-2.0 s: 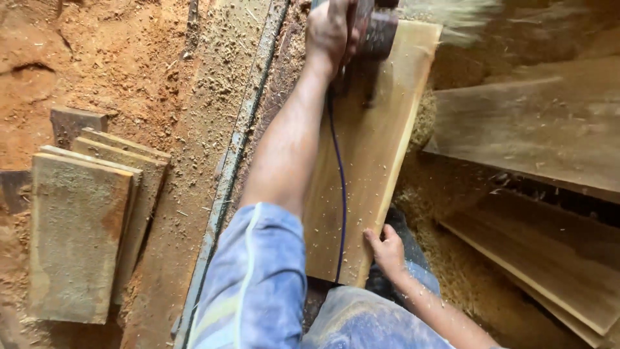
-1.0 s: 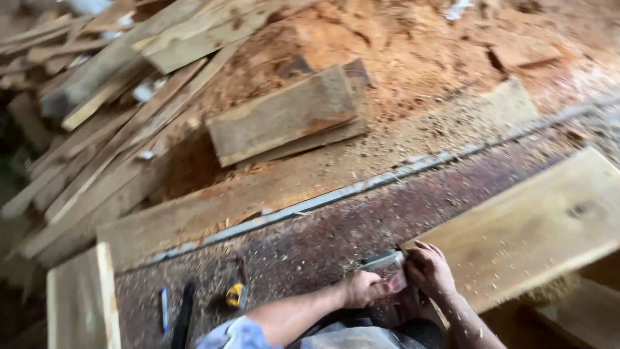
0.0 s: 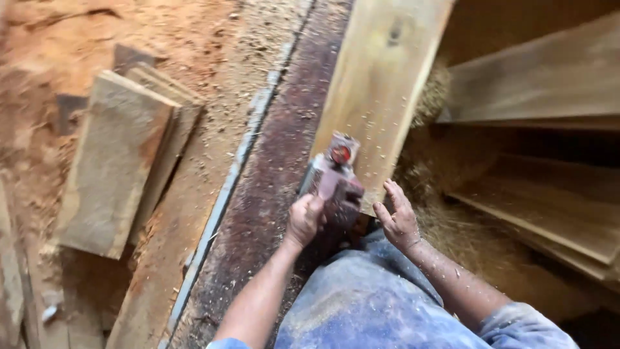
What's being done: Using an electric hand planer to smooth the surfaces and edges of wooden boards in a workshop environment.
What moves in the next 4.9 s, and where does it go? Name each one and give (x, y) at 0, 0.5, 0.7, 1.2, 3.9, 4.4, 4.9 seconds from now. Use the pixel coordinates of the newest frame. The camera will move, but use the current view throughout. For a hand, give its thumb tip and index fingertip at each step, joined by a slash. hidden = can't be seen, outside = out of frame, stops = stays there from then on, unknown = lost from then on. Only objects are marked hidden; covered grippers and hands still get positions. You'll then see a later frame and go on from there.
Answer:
red electric hand planer: (332, 184) (392, 34) outside (338, 162) (454, 4) (462, 19) (391, 153)
light wooden board with a knot: (380, 87) (371, 99) (380, 95) (374, 91) stops
left hand: (320, 195)/(322, 213) (381, 24)/(380, 50) outside (321, 175)/(322, 199) outside outside/(449, 23) (370, 162)/(363, 175)
right hand: (374, 202)/(384, 181) (376, 199)/(379, 196) (377, 202)/(379, 200) (376, 192)/(378, 191) (573, 236)/outside (576, 241)/(592, 245) (572, 231)/(583, 236)

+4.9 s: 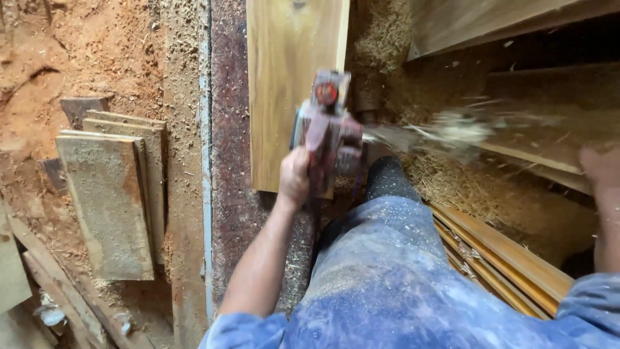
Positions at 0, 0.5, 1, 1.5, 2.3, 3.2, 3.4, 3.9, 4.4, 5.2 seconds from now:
red electric hand planer: (326, 136) (310, 220) (329, 94) outside (285, 187) outside (263, 47) (261, 202) (251, 34) (245, 170)
light wooden board with a knot: (294, 68) (294, 68) (294, 68) (294, 68) (294, 68) (294, 68) (294, 68) (295, 75) (313, 55) (309, 61)
left hand: (306, 153)/(306, 166) (296, 248)/(305, 256) (311, 116)/(308, 119) outside (269, 215)/(283, 226) outside (246, 61)/(261, 88) (247, 227)/(259, 239) (238, 41)/(256, 69) (230, 190)/(252, 207)
right hand: (585, 146)/(604, 147) (586, 140)/(598, 142) (586, 148)/(610, 149) (590, 169)/(611, 171) (601, 150)/outside (589, 157)/outside (558, 127)/(613, 112) (329, 132)/(338, 127) (330, 133)/(339, 131) (335, 128)/(351, 126)

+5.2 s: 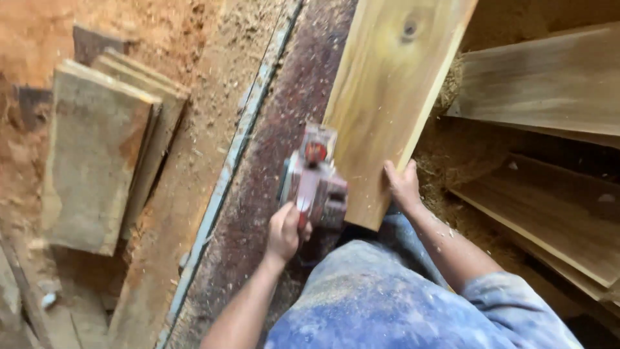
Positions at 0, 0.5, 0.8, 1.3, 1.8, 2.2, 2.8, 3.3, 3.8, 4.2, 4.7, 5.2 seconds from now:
red electric hand planer: (313, 184) (311, 183) (350, 82) outside (247, 240) (247, 253) (243, 260) (248, 249) (247, 272) stops
light wooden board with a knot: (389, 92) (393, 93) (396, 90) (385, 100) (381, 109) (418, 148) (430, 153) (382, 149) (373, 144) (389, 144) (377, 79) (376, 71)
left hand: (294, 202)/(305, 223) (296, 205)/(303, 222) (339, 86)/(344, 115) outside (224, 257)/(245, 273) (228, 275)/(245, 279) (223, 285)/(243, 282) (228, 267)/(230, 254) (304, 216)/(292, 187) (336, 153)/(336, 145) (317, 145)/(310, 137) (305, 220)/(301, 205)
right hand: (387, 161)/(399, 163) (383, 158)/(401, 161) (381, 162)/(400, 164) (382, 167)/(395, 169) (378, 207)/(370, 209) (480, 297)/(466, 263) (529, 321)/(495, 267) (377, 269)/(382, 256) (452, 285)/(459, 272) (565, 179)/(596, 165) (373, 202)/(383, 185) (355, 226)/(359, 211)

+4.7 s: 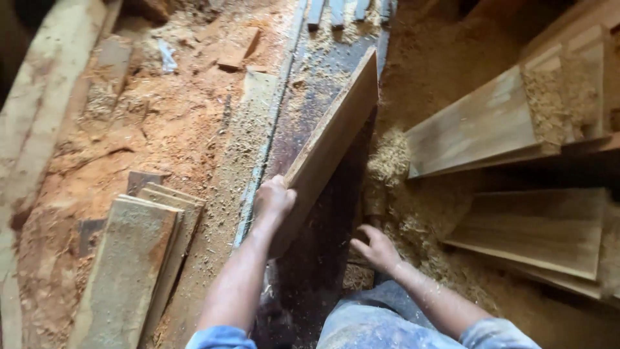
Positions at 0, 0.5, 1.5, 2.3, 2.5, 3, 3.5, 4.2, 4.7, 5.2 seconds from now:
red electric hand planer: (271, 315) (271, 315) (271, 315) (271, 315) (271, 315) (271, 315) (257, 316) (299, 266) (307, 220) (315, 136)
light wooden board with a knot: (325, 150) (318, 142) (342, 144) (331, 196) (348, 205) (349, 170) (345, 172) (352, 178) (351, 177) (356, 173)
left hand: (289, 194)/(285, 192) (291, 252)/(288, 244) (355, 222)/(324, 184) (317, 294)/(317, 294) (327, 298)/(327, 307) (231, 314)/(231, 309) (234, 343)/(254, 337) (283, 281)/(297, 292) (296, 235)/(303, 249) (307, 133)/(314, 151)
right hand: (353, 241)/(359, 227) (340, 262)/(345, 253) (340, 249)/(340, 254) (376, 237)/(380, 254) (392, 256)/(393, 272) (382, 230)/(382, 244) (375, 241)/(378, 246) (370, 214)/(382, 217) (364, 206)/(378, 214) (366, 210)/(380, 215)

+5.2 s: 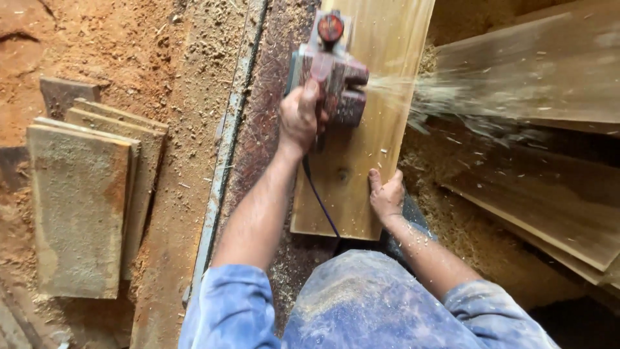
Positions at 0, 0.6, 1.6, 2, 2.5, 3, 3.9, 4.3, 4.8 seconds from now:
red electric hand planer: (326, 80) (308, 183) (316, 133) outside (316, 197) (312, 269) (336, 164) (383, 14) (348, 135)
left hand: (315, 80)/(321, 103) (290, 203)/(303, 223) (301, 150)/(309, 169) outside (298, 210)/(308, 230) (296, 307)/(305, 313) (318, 177)/(325, 193) outside/(369, 27) (323, 151)/(332, 173)
right hand: (373, 169)/(388, 173) (365, 168)/(397, 143) (359, 165)/(387, 138) (362, 167)/(392, 140) (368, 180)/(382, 156) (306, 241)/(307, 224) (377, 172)/(386, 166) (379, 201)/(386, 190) (372, 197)/(377, 194)

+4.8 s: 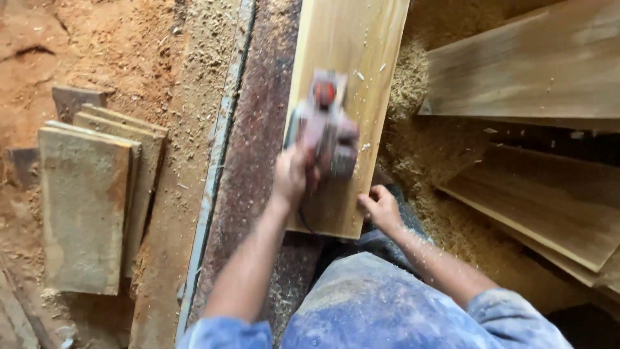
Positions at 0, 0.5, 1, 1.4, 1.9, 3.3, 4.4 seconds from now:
red electric hand planer: (325, 131) (307, 261) (336, 152) (378, 2) (330, 149) (386, 38) (343, 211)
light wooden board with a knot: (347, 107) (334, 129) (339, 114) (347, 110) (331, 98) (333, 117) (333, 117)
left hand: (301, 146)/(311, 168) (293, 291)/(302, 295) (318, 167)/(324, 185) outside/(365, 3) (307, 157)/(314, 179) (371, 17)/(370, 16) (321, 232)/(323, 248)
right hand: (360, 196)/(365, 193) (362, 198)/(365, 190) (359, 201)/(364, 193) (361, 206)/(363, 200) (343, 205)/(344, 201) (442, 238)/(444, 241) (563, 222)/(577, 234)

